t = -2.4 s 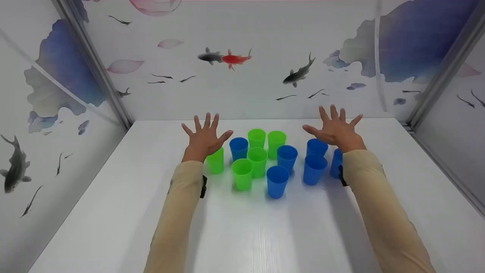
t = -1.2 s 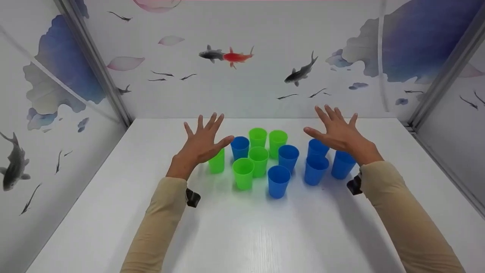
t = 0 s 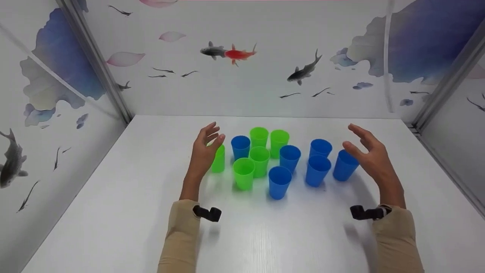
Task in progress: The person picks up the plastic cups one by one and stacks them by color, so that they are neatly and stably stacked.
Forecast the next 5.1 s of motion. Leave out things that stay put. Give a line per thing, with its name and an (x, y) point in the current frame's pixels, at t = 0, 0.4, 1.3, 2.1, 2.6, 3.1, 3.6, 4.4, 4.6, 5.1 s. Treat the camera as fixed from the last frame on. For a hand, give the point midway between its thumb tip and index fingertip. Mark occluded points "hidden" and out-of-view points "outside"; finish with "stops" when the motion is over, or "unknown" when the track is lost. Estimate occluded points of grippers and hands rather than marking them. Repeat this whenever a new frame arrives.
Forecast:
blue plastic cup: (241, 146) (241, 146) (241, 146) (243, 140) (244, 127) (260, 120) (288, 125) (330, 134) (337, 135) (348, 134)
left hand: (225, 131) (239, 133) (247, 140) (246, 133) (247, 121) (264, 114) (293, 118) (338, 127) (344, 127) (353, 125)
right hand: (349, 135) (349, 142) (348, 154) stops

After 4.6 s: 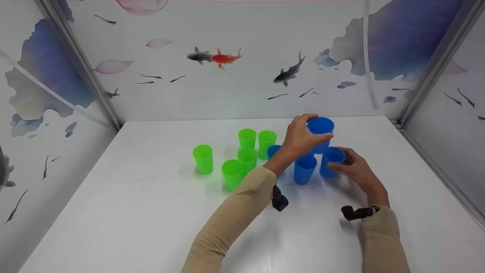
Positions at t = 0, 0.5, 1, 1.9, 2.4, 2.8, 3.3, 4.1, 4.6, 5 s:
blue plastic cup: (321, 133) (331, 131) (335, 140) (333, 154) stops
left hand: (326, 125) (334, 123) (340, 131) (330, 131) (310, 139) (294, 149) (276, 158) (271, 170) stops

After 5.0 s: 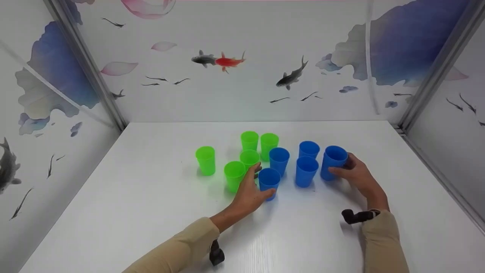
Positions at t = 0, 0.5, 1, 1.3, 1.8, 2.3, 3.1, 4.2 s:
blue plastic cup: (268, 184) (268, 183) (270, 183) (269, 172) (276, 166) (292, 162) (311, 143) (332, 138)
left hand: (271, 175) (273, 177) (275, 176) (274, 167) (282, 161) (297, 156) (316, 139) (335, 131)

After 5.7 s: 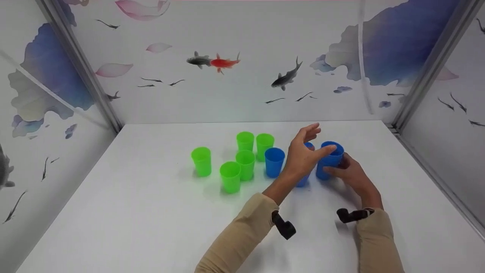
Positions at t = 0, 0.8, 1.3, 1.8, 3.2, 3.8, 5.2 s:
blue plastic cup: (274, 162) (274, 162) (274, 162) (274, 162) (274, 162) (274, 158) (287, 141)
left hand: (328, 135) (286, 141) (278, 145) (277, 145) (276, 154) (277, 157) (290, 137)

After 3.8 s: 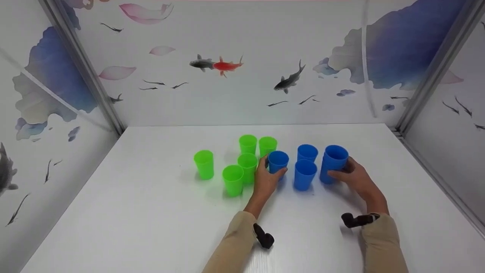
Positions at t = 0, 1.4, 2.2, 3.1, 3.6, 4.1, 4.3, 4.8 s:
blue plastic cup: (278, 163) (291, 145) (314, 132) (338, 137) (336, 142) (337, 154) stops
left hand: (280, 160) (293, 140) (317, 129) (340, 133) (337, 138) (322, 142) (313, 146) (304, 159)

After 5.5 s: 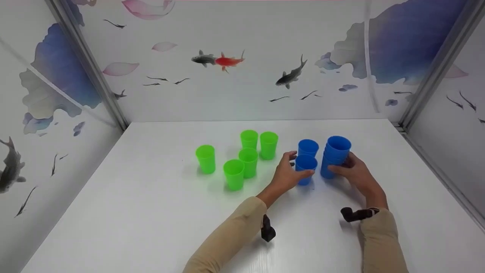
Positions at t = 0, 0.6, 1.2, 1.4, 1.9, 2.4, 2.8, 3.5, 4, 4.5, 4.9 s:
blue plastic cup: (305, 169) (305, 166) (311, 151) (315, 145) (326, 132) (339, 125) (340, 134) (339, 143) stops
left hand: (308, 160) (309, 160) (315, 145) (319, 139) (329, 126) (340, 120) (342, 127) (327, 136) (305, 139) (306, 147) (308, 147)

